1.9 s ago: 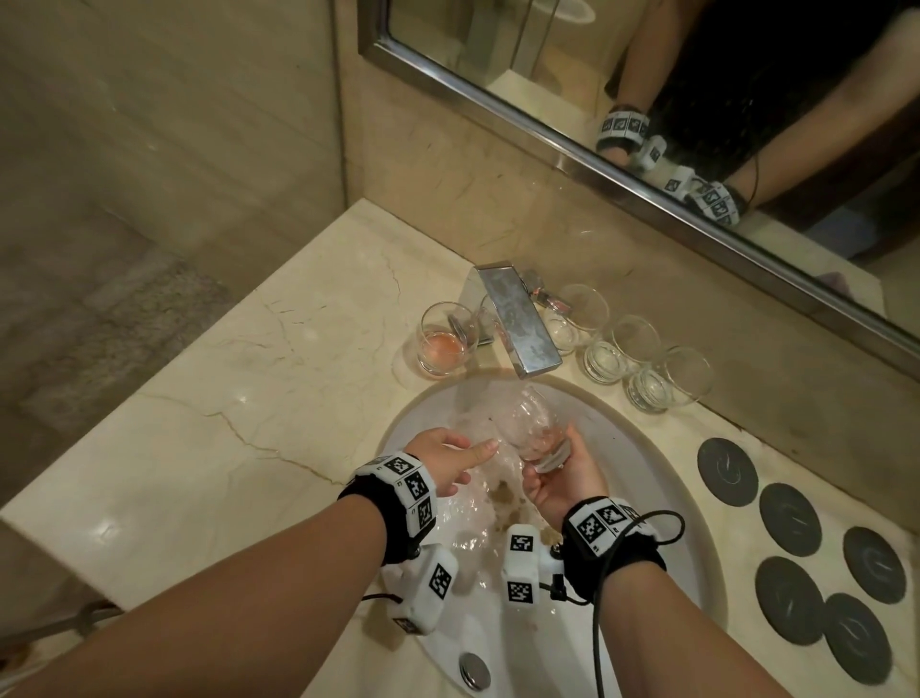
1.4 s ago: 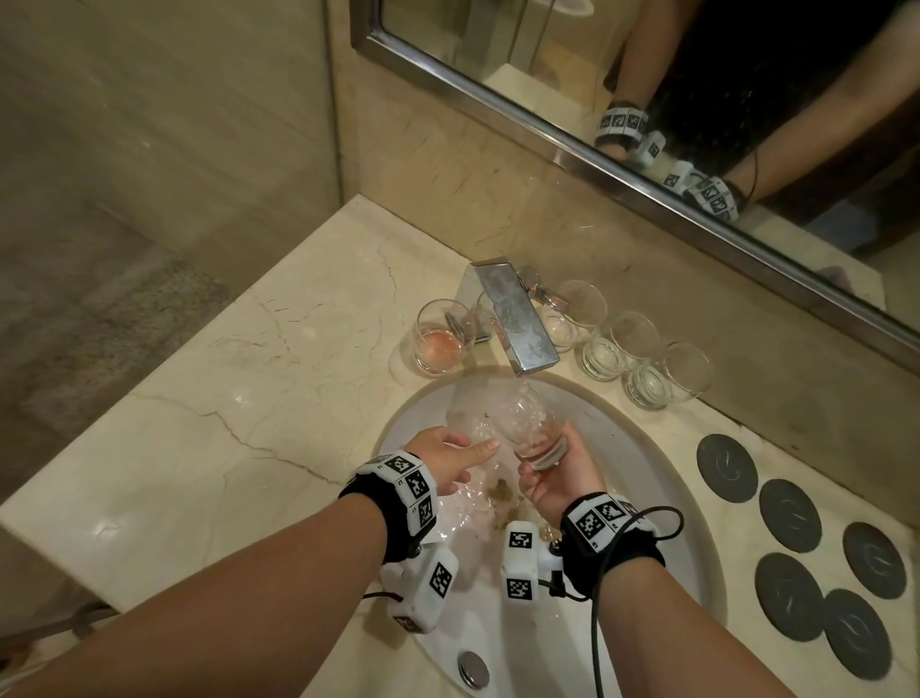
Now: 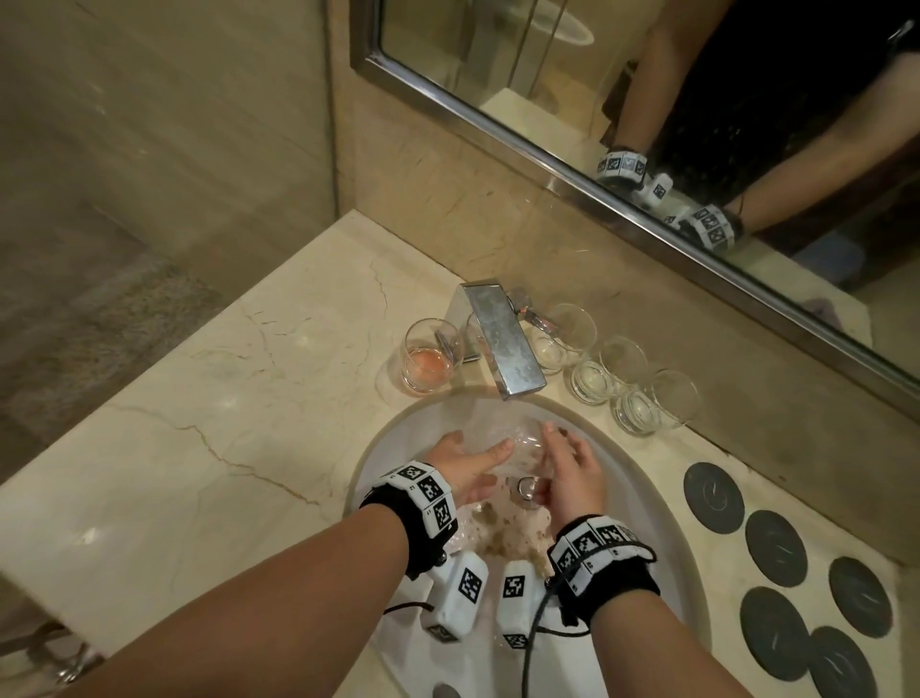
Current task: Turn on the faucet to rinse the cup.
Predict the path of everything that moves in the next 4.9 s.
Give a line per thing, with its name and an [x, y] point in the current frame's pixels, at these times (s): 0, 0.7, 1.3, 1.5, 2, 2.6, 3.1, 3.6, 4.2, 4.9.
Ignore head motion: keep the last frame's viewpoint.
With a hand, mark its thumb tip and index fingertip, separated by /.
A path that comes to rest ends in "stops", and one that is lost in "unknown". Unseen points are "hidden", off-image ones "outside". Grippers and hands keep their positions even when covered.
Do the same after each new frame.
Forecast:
clear drinking glass: [520, 450] [517, 445] [514, 434] [510, 437] [508, 432] [543, 458] [519, 438] [489, 421] [562, 458] [610, 495]
left hand: [515, 444]/[465, 429] [533, 443]/[506, 413] [523, 439]/[499, 410] [524, 444]/[499, 409] [513, 434]/[486, 412] [511, 468]/[469, 446] [519, 455]/[491, 409] [515, 418]/[471, 400] [472, 423]/[484, 459] [550, 534]/[540, 460]
right hand: [547, 425]/[547, 427] [542, 433]/[496, 454] [542, 429]/[508, 438] [551, 428]/[501, 441] [541, 424]/[509, 435] [569, 429]/[573, 425] [548, 423]/[509, 443] [524, 427]/[503, 433] [586, 449]/[606, 423] [673, 496]/[623, 459]

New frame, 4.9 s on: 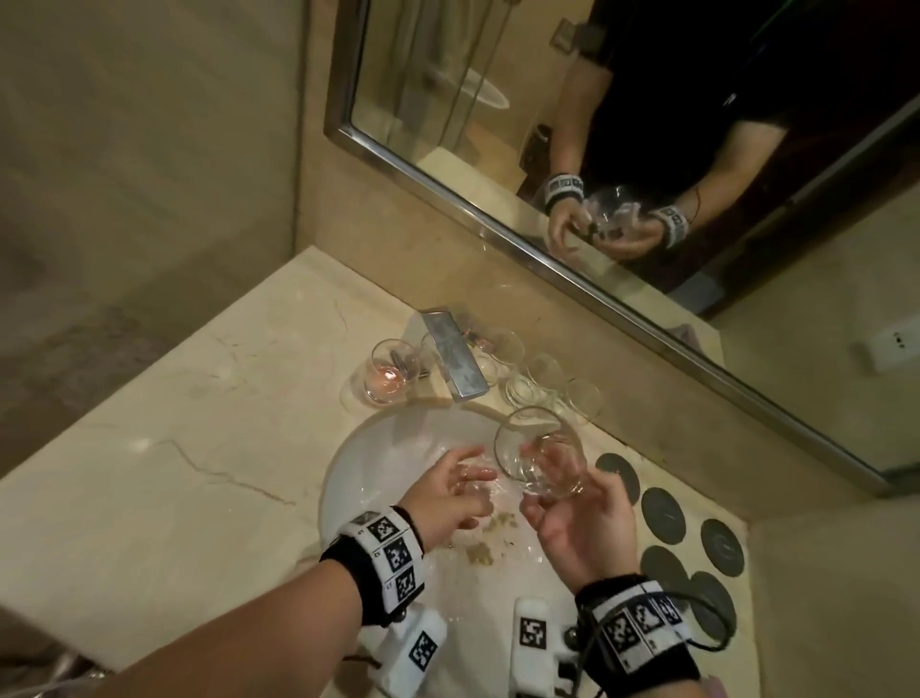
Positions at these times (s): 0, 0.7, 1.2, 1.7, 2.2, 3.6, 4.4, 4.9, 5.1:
clear drinking glass: [540, 453] [542, 490] [527, 489] [555, 508] [601, 450] [605, 430] stops
clear drinking glass: [390, 371] [390, 371] [390, 371] [390, 371] [390, 371] [390, 372] [449, 430] [447, 443] [457, 445]
left hand: [498, 503]/[487, 449] [533, 540]/[534, 438] [538, 542]/[520, 457] [532, 558]/[513, 470] [455, 525]/[437, 488] [425, 393]/[358, 343] [476, 455]/[442, 411] [478, 444]/[437, 415] [466, 452]/[442, 416]
right hand: [581, 455]/[548, 434] [555, 481]/[509, 464] [551, 516]/[549, 470] [527, 530]/[566, 491] [580, 448]/[615, 453] [561, 539]/[606, 519] [507, 505]/[511, 501] [470, 447]/[445, 447] [488, 441]/[446, 444]

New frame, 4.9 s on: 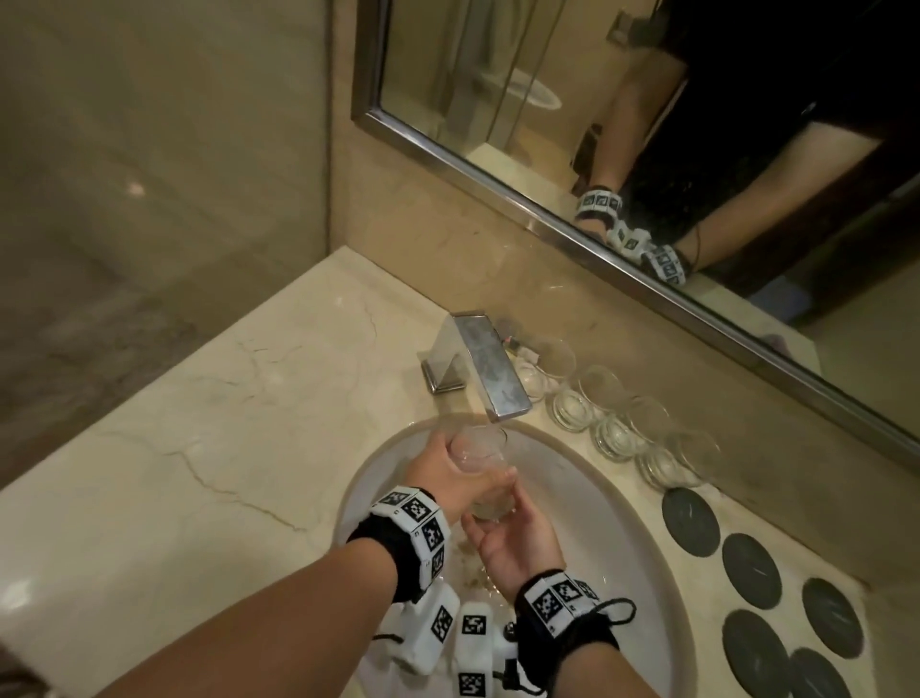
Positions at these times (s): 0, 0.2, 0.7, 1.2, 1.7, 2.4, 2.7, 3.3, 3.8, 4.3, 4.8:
clear drinking glass: [483, 466] [494, 469] [500, 467] [495, 467] [490, 461] [490, 462] [496, 466] [509, 470] [489, 453] [561, 484] [554, 533]
left hand: [517, 472]/[472, 434] [503, 480]/[478, 435] [517, 477]/[478, 429] [498, 481]/[471, 434] [501, 467]/[471, 441] [499, 474]/[468, 439] [492, 481]/[480, 444] [494, 480]/[466, 446] [496, 466]/[464, 426] [498, 490]/[463, 479] [514, 485]/[529, 521]
right hand: [509, 473]/[481, 470] [530, 467]/[482, 468] [533, 465]/[488, 476] [535, 459]/[482, 474] [519, 454]/[479, 465] [520, 455]/[486, 467] [526, 459]/[492, 470] [542, 443]/[526, 454] [513, 446]/[474, 461] [537, 490]/[556, 448] [536, 553]/[572, 523]

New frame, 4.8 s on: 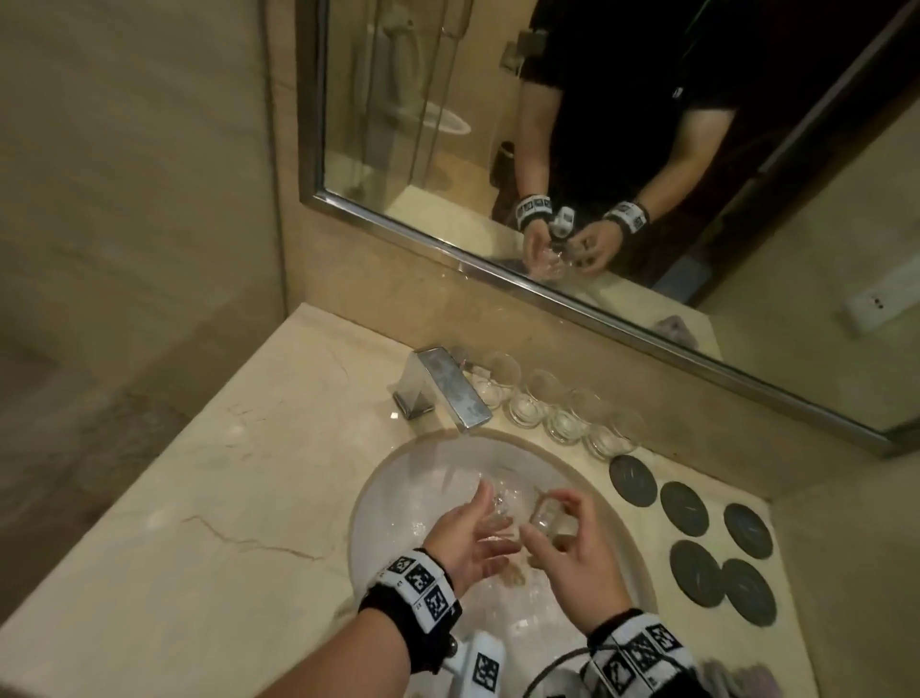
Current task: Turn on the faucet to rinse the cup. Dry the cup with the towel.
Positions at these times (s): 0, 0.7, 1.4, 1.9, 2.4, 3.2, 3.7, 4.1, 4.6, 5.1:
clear drinking glass: [529, 509] [355, 450] [334, 466] [333, 476] stops
left hand: [493, 481]/[509, 508] [383, 474]/[337, 420] [358, 492]/[316, 441] [379, 502]/[351, 473] [319, 532]/[312, 528] [291, 520]/[284, 518] [343, 483]/[338, 479] [528, 542]/[526, 537] [657, 587]/[655, 582] [662, 606]/[662, 607]
right hand: [518, 529]/[541, 500] [489, 560]/[507, 531] [514, 572]/[527, 551] [518, 511]/[521, 501] [506, 360]/[500, 364] [500, 355]/[489, 373] [566, 555]/[560, 569] [683, 670]/[680, 684] outside outside

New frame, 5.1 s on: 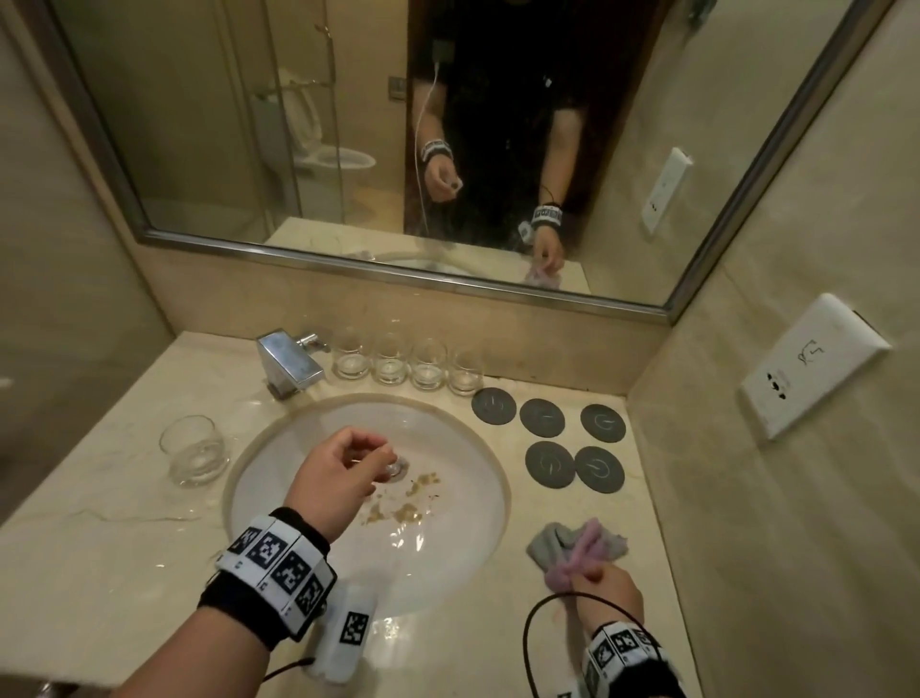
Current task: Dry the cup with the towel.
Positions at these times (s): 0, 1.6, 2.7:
gray and purple towel: [576, 550] [477, 509] hidden
left hand: [388, 445]/[387, 445] [440, 484]/[413, 414] unknown
right hand: [561, 573]/[568, 583] [497, 466]/[491, 467] unknown

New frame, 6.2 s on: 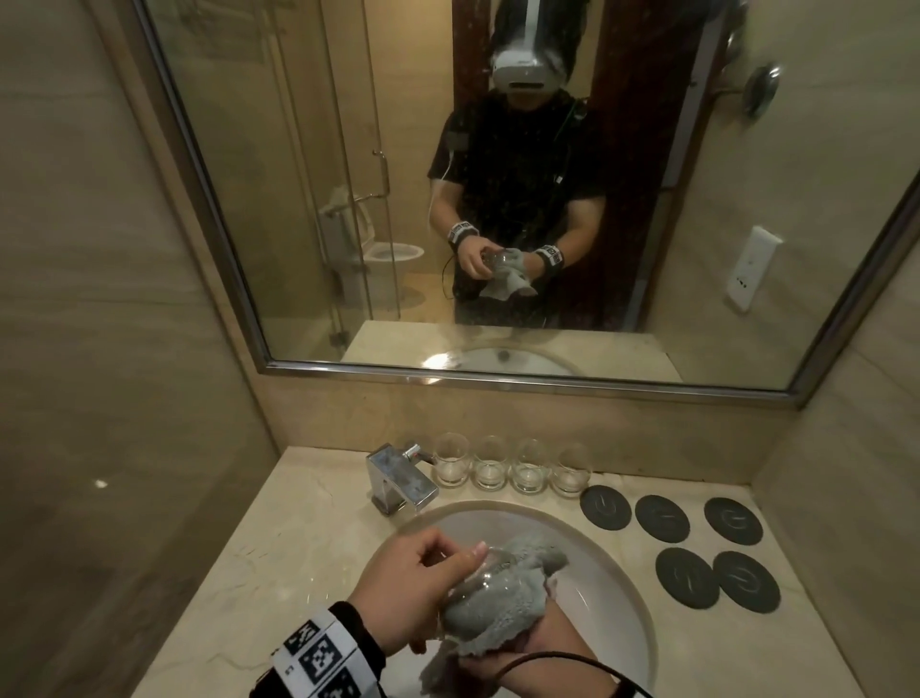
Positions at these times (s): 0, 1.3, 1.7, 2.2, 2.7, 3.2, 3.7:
clear drinking glass: [486, 593] [504, 560] [502, 550] [492, 544] [462, 515] [448, 529] [499, 536]
gray and purple towel: [500, 612] [507, 625] [507, 618] [503, 601] [459, 578] [425, 599] [512, 604]
left hand: [485, 541]/[461, 567] [496, 581]/[487, 516] [495, 558]/[480, 502] [462, 520]/[463, 519] [423, 516]/[423, 503] [392, 547]/[394, 503] [480, 530]/[479, 505]
right hand: [460, 659]/[475, 610] [498, 617]/[486, 576] [499, 613]/[486, 570] [484, 595]/[483, 553] [442, 545]/[436, 534] [425, 552]/[410, 555] [508, 565]/[493, 553]

